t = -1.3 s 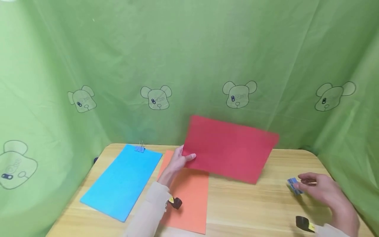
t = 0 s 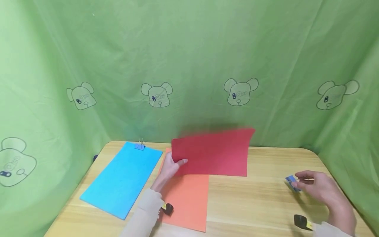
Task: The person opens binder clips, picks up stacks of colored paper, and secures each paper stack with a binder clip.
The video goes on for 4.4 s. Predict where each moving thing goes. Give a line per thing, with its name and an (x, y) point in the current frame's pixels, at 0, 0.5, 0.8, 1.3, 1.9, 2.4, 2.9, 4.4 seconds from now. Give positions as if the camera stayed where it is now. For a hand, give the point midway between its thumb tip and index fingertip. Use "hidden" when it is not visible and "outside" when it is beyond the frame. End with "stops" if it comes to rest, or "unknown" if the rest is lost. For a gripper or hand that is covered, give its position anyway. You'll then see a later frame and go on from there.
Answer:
red paper stack: (213, 155) (212, 153) (211, 154) (212, 154) (208, 147) (208, 151) (208, 154) (212, 156)
blue binder clip: (293, 182) (292, 178) (290, 177) (286, 180) (288, 170) (285, 163) (279, 158) (268, 155)
right hand: (301, 177) (300, 171) (299, 170) (295, 174) (297, 166) (295, 162) (292, 158) (285, 153)

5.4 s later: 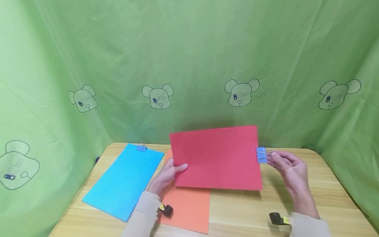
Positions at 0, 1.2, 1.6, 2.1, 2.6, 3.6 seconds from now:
red paper stack: (217, 159) (219, 159) (220, 159) (223, 160) (234, 178) hidden
left hand: (198, 162) (200, 164) (200, 164) (203, 167) (206, 172) unknown

